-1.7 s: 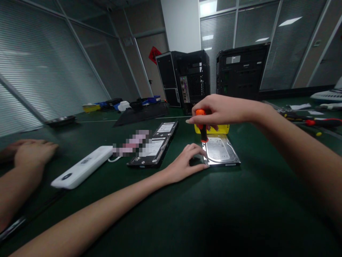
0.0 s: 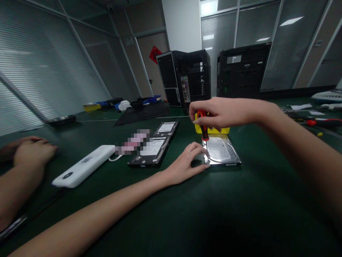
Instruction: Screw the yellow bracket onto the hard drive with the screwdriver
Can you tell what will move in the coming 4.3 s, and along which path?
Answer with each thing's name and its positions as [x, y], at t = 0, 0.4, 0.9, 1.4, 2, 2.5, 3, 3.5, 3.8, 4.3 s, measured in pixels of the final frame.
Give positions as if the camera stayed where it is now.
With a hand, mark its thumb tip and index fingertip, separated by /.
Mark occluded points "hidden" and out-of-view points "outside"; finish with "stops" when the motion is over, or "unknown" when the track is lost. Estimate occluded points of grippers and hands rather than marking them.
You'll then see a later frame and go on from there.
right hand: [200, 125]/[196, 124] [196, 128]/[195, 125] [193, 126]/[198, 127] [193, 126]/[195, 127] [196, 127]/[197, 127] [196, 126]/[197, 127] [195, 124]/[198, 127] [193, 134]/[196, 134] stops

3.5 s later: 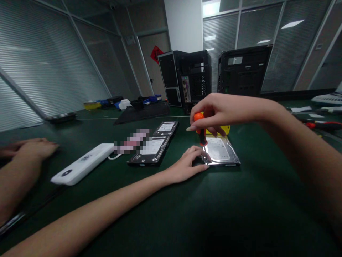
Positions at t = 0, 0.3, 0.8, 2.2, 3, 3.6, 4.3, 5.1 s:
orange and black screwdriver: [203, 136] [202, 137] [203, 137] [206, 134] [207, 134] [206, 134] [220, 112] [263, 109]
left hand: [208, 167]/[211, 160] [211, 168]/[210, 160] [211, 166]/[210, 160] [210, 167]/[209, 161] [210, 167]/[208, 161] [210, 165]/[210, 161] [210, 165]/[210, 160] [220, 130]/[221, 129]
right hand: [193, 133]/[196, 133] [194, 133]/[196, 134] [195, 133]/[196, 133] [193, 127]/[202, 129] [197, 119]/[199, 127] [196, 123]/[199, 126] [219, 94]/[219, 96] [268, 92]/[264, 99]

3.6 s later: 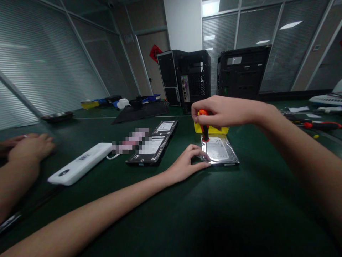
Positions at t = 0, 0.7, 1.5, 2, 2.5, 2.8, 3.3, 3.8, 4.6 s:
orange and black screwdriver: [206, 133] [220, 111] [262, 109] [260, 111] [250, 116] [249, 117] [244, 118] [250, 110] [244, 116]
left hand: [209, 164]/[210, 160] [209, 165]/[210, 159] [219, 129]/[221, 128] [218, 128]/[219, 128] [226, 129]/[223, 129] [226, 133]/[224, 133] [229, 144]/[228, 141] [237, 146]/[233, 144] [240, 150]/[235, 148]
right hand: [196, 122]/[199, 125] [219, 93]/[219, 96] [268, 92]/[263, 99] [259, 97]/[257, 101] [252, 103]/[248, 107] [250, 105]/[248, 111] [247, 104]/[244, 111] [257, 91]/[250, 101] [247, 101]/[242, 107]

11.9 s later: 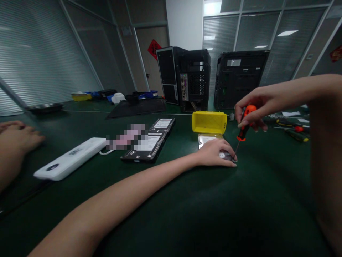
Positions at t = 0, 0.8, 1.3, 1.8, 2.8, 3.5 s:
left hand: [236, 166]/[237, 160] [237, 166]/[238, 160] [239, 165]/[239, 160] [239, 158]/[237, 157] [240, 157]/[239, 152] [240, 151]/[243, 149]
right hand: [247, 125]/[240, 130] [240, 120]/[241, 128] [236, 117]/[241, 123] unknown

